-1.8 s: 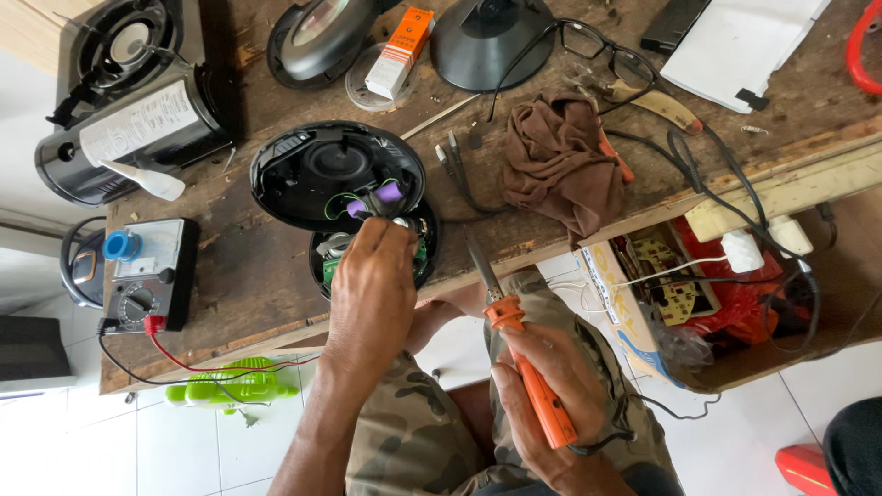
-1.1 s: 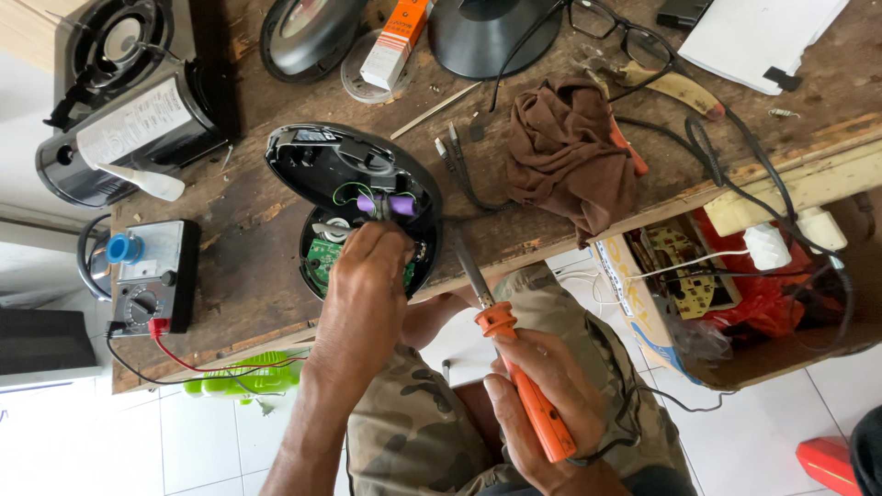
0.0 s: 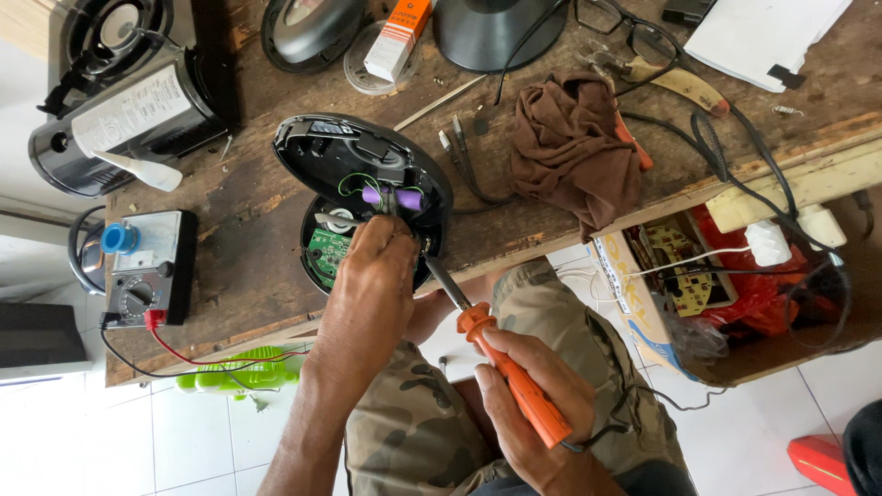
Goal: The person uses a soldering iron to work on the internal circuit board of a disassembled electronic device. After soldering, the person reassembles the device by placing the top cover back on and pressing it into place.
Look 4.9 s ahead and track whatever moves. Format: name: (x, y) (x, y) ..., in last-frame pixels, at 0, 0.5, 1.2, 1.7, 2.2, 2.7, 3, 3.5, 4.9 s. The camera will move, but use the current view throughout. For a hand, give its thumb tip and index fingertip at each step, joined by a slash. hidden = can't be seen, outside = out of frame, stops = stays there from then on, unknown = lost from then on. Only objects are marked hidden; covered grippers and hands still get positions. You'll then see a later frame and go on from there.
orange-handled soldering iron: (492, 344) (504, 340) (548, 316) (543, 318) (516, 338) (513, 342) (518, 337) (523, 322) (507, 312)
small blue solder spool: (120, 238) (120, 238) (118, 240) (234, 343) (446, 394) (434, 391) (425, 387) hidden hidden
left hand: (407, 251)/(412, 257) (404, 244)/(412, 243) (145, 232)/(94, 206) (198, 345)/(228, 328) (433, 342)/(453, 362) (479, 366)/(475, 355) (475, 368)/(471, 375) (393, 264)/(393, 271) (402, 258)/(404, 264)
right hand: (483, 368)/(488, 335) (500, 374)/(511, 338) (548, 347)/(559, 307) (521, 366)/(528, 331) (500, 384)/(501, 359) (494, 371)/(496, 365) (496, 368)/(501, 357) (528, 348)/(528, 315) (516, 334)/(513, 304)

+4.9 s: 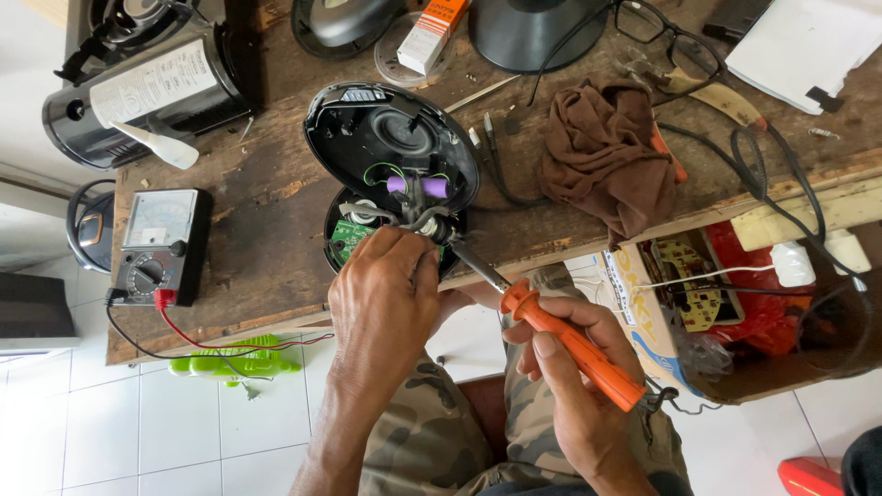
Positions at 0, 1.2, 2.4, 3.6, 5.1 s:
orange-handled soldering iron: (537, 316) (539, 312) (542, 308) (548, 291) (548, 291)
right hand: (548, 338)/(542, 308) (545, 330)/(543, 302) (545, 326)/(543, 296) (555, 305)/(549, 284) (552, 307)/(549, 283)

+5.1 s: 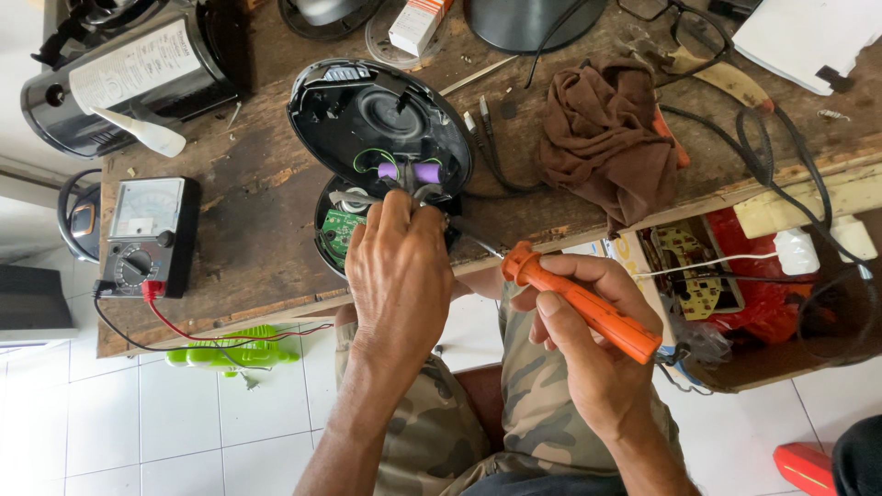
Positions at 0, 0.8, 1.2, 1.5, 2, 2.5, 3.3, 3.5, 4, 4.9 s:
orange-handled soldering iron: (544, 281) (546, 281) (562, 283) (551, 290) (544, 291) (543, 293) (569, 289) (576, 288) (574, 290) (571, 306)
left hand: (428, 233)/(428, 243) (429, 219)/(427, 238) (423, 234)/(421, 242) (427, 238)/(423, 251) (425, 244)/(422, 249) (422, 251)/(423, 253) (347, 248)/(339, 238) (269, 283)/(249, 258) (362, 234)/(379, 199) (469, 277)/(425, 234)
right hand: (548, 297)/(546, 273) (551, 297)/(548, 273) (568, 300)/(566, 276) (559, 309)/(556, 286) (552, 310)/(547, 285) (551, 313)/(546, 287) (582, 310)/(577, 287) (587, 309)/(584, 285) (588, 313)/(585, 282) (584, 328)/(578, 300)

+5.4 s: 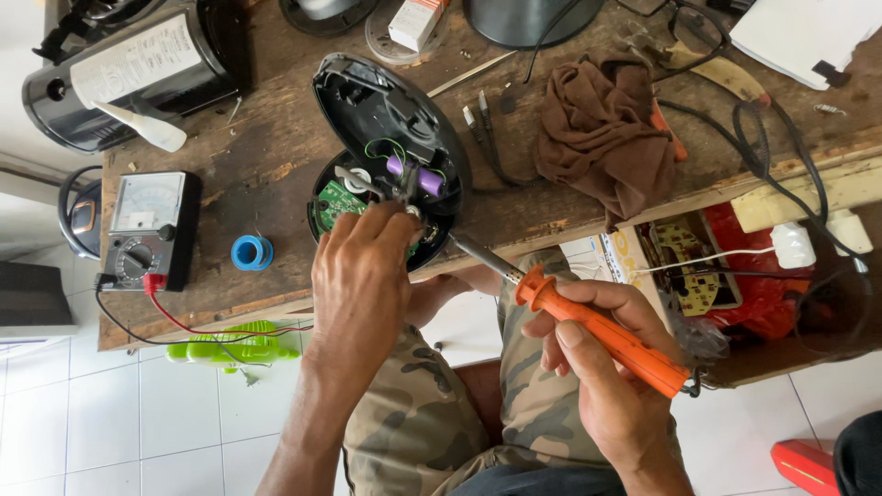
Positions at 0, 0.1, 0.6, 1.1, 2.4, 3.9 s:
orange-handled soldering iron: (558, 304) (553, 306) (547, 305) (547, 302) (536, 297) (551, 291)
left hand: (447, 255)/(416, 231) (409, 247)/(415, 237) (481, 285)/(424, 237) (482, 287)/(428, 230) (475, 276)/(428, 230) (485, 280)/(428, 224)
right hand: (573, 328)/(565, 296) (569, 330)/(562, 297) (560, 325)/(553, 296) (557, 321)/(551, 295) (545, 315)/(542, 292) (562, 309)/(558, 286)

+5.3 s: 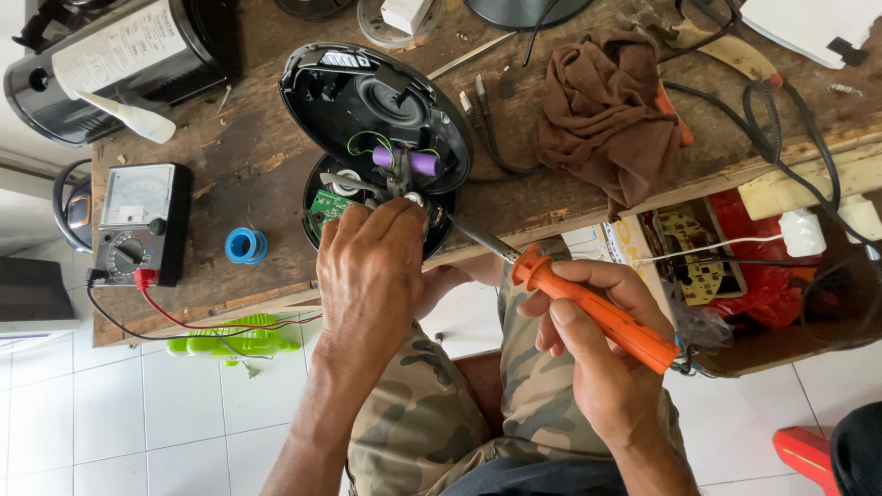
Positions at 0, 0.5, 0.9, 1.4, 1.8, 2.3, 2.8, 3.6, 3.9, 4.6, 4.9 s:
left hand: (485, 271)/(421, 220) (486, 274)/(422, 215) (486, 274)/(421, 217) (486, 273)/(422, 218) (462, 246)/(420, 222) (412, 232)/(413, 237) (488, 272)/(443, 220) (407, 225)/(430, 209) (410, 223)/(427, 211) (404, 225)/(428, 213) (402, 227)/(428, 212)
right hand: (565, 305)/(561, 279) (566, 304)/(562, 278) (567, 304)/(563, 278) (570, 305)/(566, 279) (574, 306)/(569, 279) (574, 307)/(569, 277) (575, 302)/(573, 275) (562, 297)/(555, 272) (559, 297)/(555, 274) (549, 296)/(546, 273) (552, 295)/(546, 272)

